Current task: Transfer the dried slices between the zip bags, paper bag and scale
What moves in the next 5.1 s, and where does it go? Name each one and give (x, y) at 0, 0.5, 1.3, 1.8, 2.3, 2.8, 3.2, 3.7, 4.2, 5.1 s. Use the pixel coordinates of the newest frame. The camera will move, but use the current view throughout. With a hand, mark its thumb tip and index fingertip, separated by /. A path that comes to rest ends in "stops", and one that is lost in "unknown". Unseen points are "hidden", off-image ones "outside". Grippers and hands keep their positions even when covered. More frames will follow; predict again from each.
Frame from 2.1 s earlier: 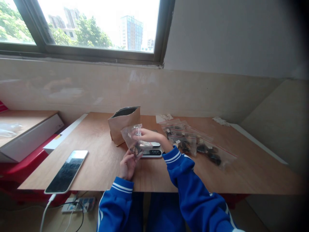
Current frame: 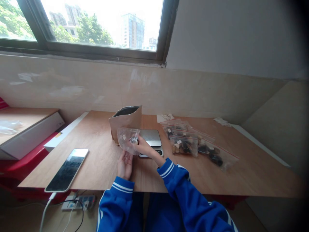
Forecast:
clear zip bag: (128, 140) (125, 139) (124, 140) (124, 141) (124, 140) (125, 141) (126, 141) (136, 141) (141, 147) (118, 154)
bunch of dried slices: (136, 140) (140, 124) (126, 98) (125, 101) (122, 107) hidden hidden hidden hidden hidden
left hand: (126, 151)/(126, 145) (124, 151)/(123, 143) (124, 151)/(124, 144) (124, 152)/(123, 143) (124, 152)/(124, 144) (124, 151)/(124, 143) (125, 151)/(126, 143) (128, 150)/(129, 149) (129, 150)/(127, 151) (128, 162)/(126, 155)
right hand: (128, 143)/(129, 139) (137, 120)/(138, 120) (121, 99)/(123, 96) (120, 102)/(122, 100) (118, 110)/(122, 112) (113, 110)/(125, 114) (127, 125)/(133, 128) (149, 129)/(145, 133) (150, 152)/(149, 151) (175, 150)/(178, 143)

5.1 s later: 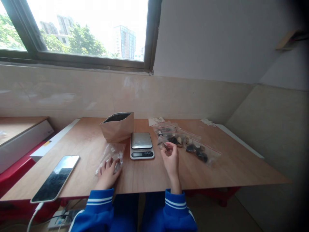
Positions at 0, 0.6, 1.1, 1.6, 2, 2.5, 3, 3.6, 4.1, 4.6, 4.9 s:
clear zip bag with red seal: (165, 144) (136, 160) (138, 157) (142, 162) (149, 153) (150, 153) (143, 152) (130, 149) (120, 149) (115, 150) (115, 152)
bunch of dried slices: hidden hidden hidden hidden hidden hidden hidden hidden hidden (122, 153) (122, 146)
left hand: (120, 166)/(119, 159) (129, 154)/(130, 160) (138, 155)/(137, 161) (142, 155)/(142, 163) (133, 152)/(132, 160) (143, 154)/(153, 152) (133, 150)/(139, 144) (123, 149)/(125, 141) (113, 149)/(112, 142) unknown
right hand: (164, 150)/(166, 144) (145, 160)/(141, 159) (144, 156)/(145, 164) (142, 158)/(144, 166) (166, 149)/(169, 158) (167, 148)/(165, 156) (153, 148)/(147, 146) (129, 152)/(127, 143) (118, 152)/(118, 144) (115, 154)/(117, 144) (117, 149)/(119, 143)

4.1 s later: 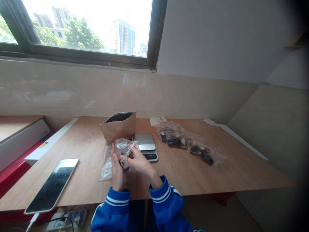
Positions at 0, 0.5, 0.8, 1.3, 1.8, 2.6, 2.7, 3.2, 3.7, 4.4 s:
clear zip bag with red seal: (124, 154) (118, 155) (118, 157) (120, 157) (120, 156) (121, 153) stops
bunch of dried slices: hidden (125, 157) (124, 149) (127, 144) (129, 136) (121, 111) (120, 105) (116, 108) (118, 99) (117, 110)
right hand: (121, 157)/(121, 147) (118, 158)/(119, 147) (119, 153)/(121, 146) (126, 141)/(131, 137) (129, 134)/(134, 130) (119, 111)/(124, 106) (117, 105)/(123, 101) (113, 109)/(112, 107) (116, 100)/(117, 97) (114, 110)/(116, 111)

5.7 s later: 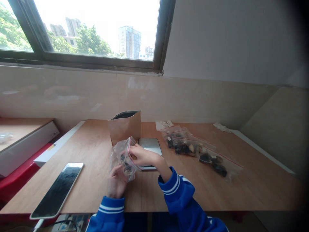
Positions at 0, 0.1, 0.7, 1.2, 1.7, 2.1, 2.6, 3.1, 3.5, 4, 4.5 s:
bunch of dried slices: hidden hidden (134, 153) (131, 158) (131, 154) (131, 152) (136, 140) (125, 104) (123, 112) stops

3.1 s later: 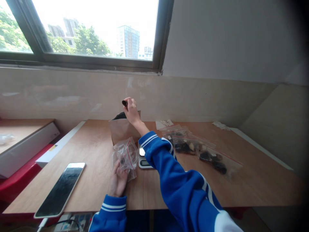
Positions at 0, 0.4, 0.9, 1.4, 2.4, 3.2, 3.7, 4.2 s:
clear zip bag with red seal: (126, 157) (126, 157) (125, 156) (126, 156) (127, 152) (135, 157) (137, 158) (126, 157)
bunch of dried slices: (125, 104) (124, 112) (124, 113) (126, 111) hidden hidden hidden hidden
bunch of dried slices: hidden hidden hidden hidden (126, 157) (131, 159) (136, 158) (138, 119)
left hand: (121, 162)/(123, 153) (121, 162)/(123, 153) (121, 162)/(123, 153) (121, 162)/(123, 154) (124, 163)/(122, 152) (129, 162)/(127, 158) (128, 162)/(127, 160) (118, 162)/(119, 155)
right hand: (127, 106)/(124, 102) (124, 114)/(120, 111) (122, 115)/(123, 112) (123, 114)/(124, 109) (144, 132)/(141, 131) (132, 169)/(129, 154) (134, 165)/(132, 155) (137, 123)/(139, 116)

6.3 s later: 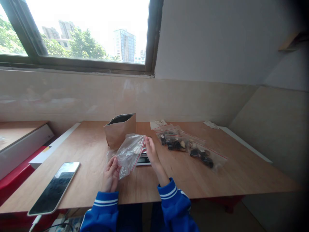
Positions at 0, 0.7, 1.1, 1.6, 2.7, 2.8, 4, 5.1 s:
clear zip bag with red seal: (129, 154) (129, 154) (109, 154) (120, 161) (123, 157) stops
zip bag of dark slices: (175, 144) (175, 144) (175, 144) (175, 144) (168, 154) (160, 155) (142, 164) (143, 162)
left hand: (118, 160)/(116, 157) (120, 162)/(125, 159) (101, 161)/(100, 157) (113, 165)/(108, 163) (122, 160)/(122, 154) (127, 159)/(128, 155) (140, 160)/(138, 170) (132, 160)/(129, 170)
right hand: (147, 138)/(143, 139) (134, 167)/(135, 164) (147, 162)/(145, 159) (174, 149)/(177, 141) (178, 153)/(179, 150) (170, 152)/(168, 149) (140, 165)/(142, 171) (156, 157)/(159, 164)

